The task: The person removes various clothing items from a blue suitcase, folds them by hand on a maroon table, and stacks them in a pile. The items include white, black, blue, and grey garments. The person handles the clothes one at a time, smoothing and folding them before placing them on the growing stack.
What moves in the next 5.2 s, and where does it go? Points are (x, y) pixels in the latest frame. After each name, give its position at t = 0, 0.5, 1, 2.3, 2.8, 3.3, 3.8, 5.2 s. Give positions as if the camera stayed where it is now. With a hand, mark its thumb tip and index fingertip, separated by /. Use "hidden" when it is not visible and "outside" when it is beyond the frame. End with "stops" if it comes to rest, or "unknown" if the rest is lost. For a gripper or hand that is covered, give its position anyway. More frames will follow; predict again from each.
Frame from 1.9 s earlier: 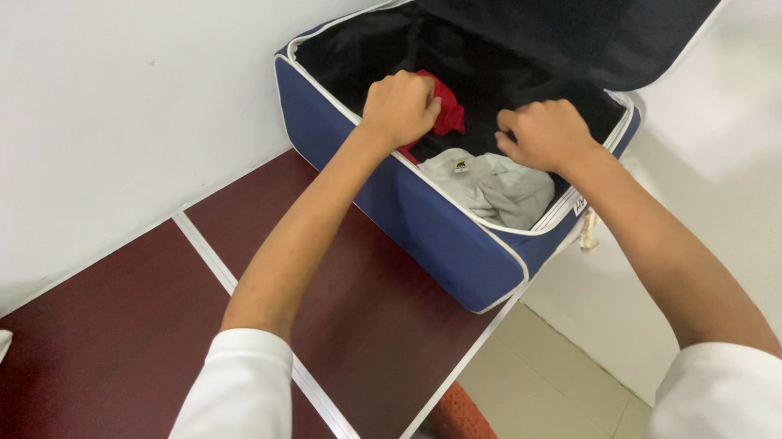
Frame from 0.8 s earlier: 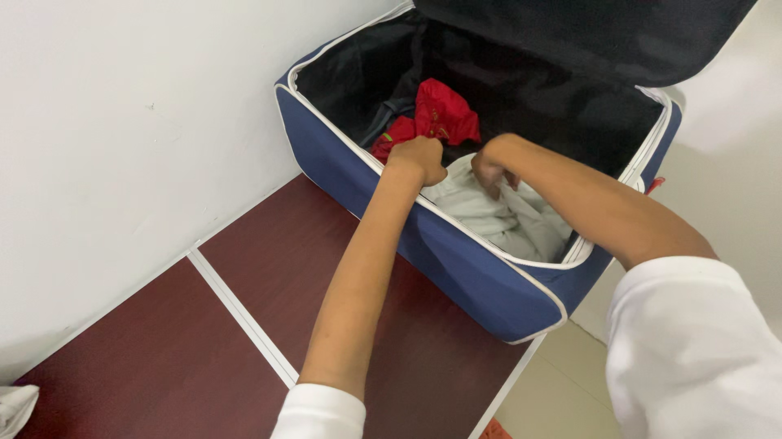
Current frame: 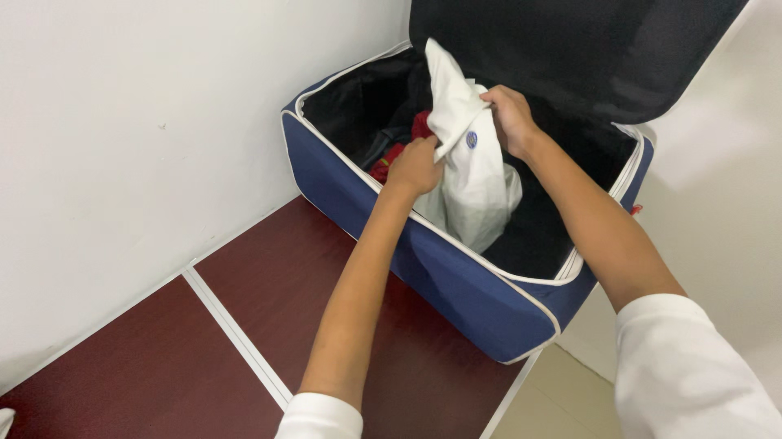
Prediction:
white shirt with blue logo: (469, 152) (475, 205) (473, 136) (467, 180) (493, 135) (496, 137) (455, 136) (517, 127)
left hand: (443, 163)/(438, 142) (437, 153)/(435, 143) (462, 197)/(435, 112) (483, 169)/(431, 151) (471, 187)/(429, 130) (476, 195)/(445, 104) (411, 110)/(410, 104) (444, 179)/(443, 168)
right hand: (482, 94)/(477, 101) (463, 190)/(434, 152) (494, 80)/(487, 76) (446, 158)/(433, 129) (491, 73)/(513, 74) (493, 75)/(512, 67) (450, 145)/(456, 86) (567, 66)/(543, 57)

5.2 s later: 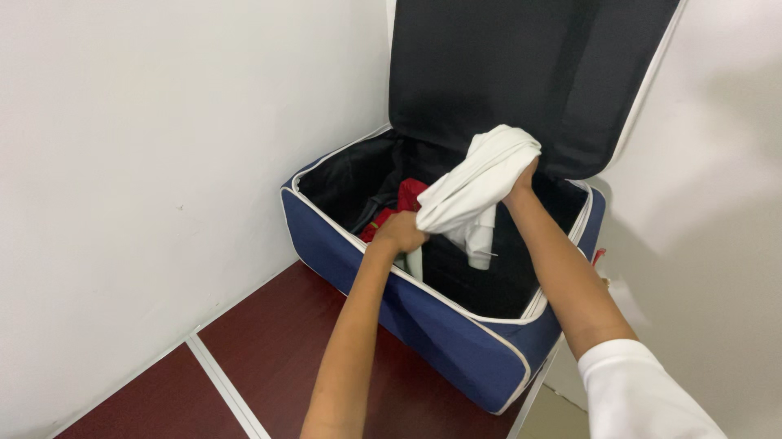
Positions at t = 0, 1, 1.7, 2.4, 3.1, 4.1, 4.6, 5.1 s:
white shirt with blue logo: (477, 189) (415, 178) (366, 224) (355, 248) (291, 257) (179, 392) outside outside
left hand: (425, 237)/(424, 228) (362, 176)/(368, 165) (292, 240)/(296, 230) (269, 269)/(273, 262) (187, 311)/(188, 300) outside outside outside
right hand: (519, 136)/(498, 130) (454, 187)/(441, 174) (430, 239)/(413, 218) (452, 268)/(428, 242) (401, 238)/(391, 225) (282, 385)/(265, 351) outside/(180, 408) (231, 402)/(195, 372)

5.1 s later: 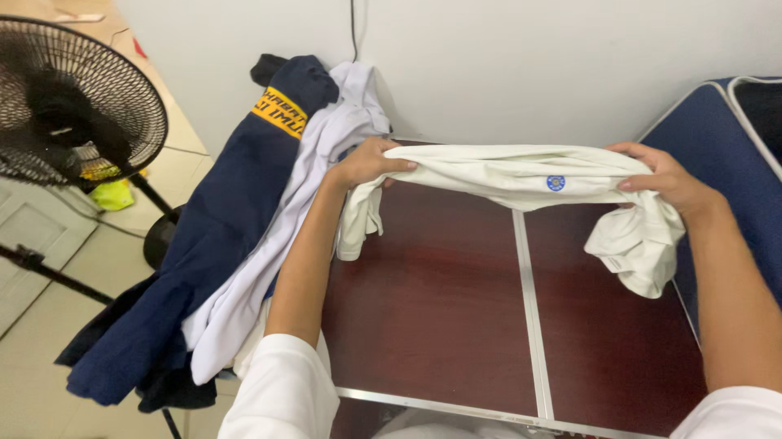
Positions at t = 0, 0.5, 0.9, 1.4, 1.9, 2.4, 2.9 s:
white shirt with blue logo: (519, 173) (466, 165) (396, 152) (272, 133) (247, 175) (250, 174) (248, 187)
left hand: (415, 168)/(411, 170) (354, 185)/(360, 150) (286, 200)/(288, 168) (189, 225)/(157, 197) (220, 274)/(151, 239) (235, 217)/(180, 183) (262, 214)/(190, 188)
right hand: (617, 188)/(601, 154) (576, 166)/(554, 133) (491, 134)/(470, 109) (371, 68)/(346, 57) (296, 84)/(262, 78) (286, 115)/(256, 80) (246, 172)/(227, 135)

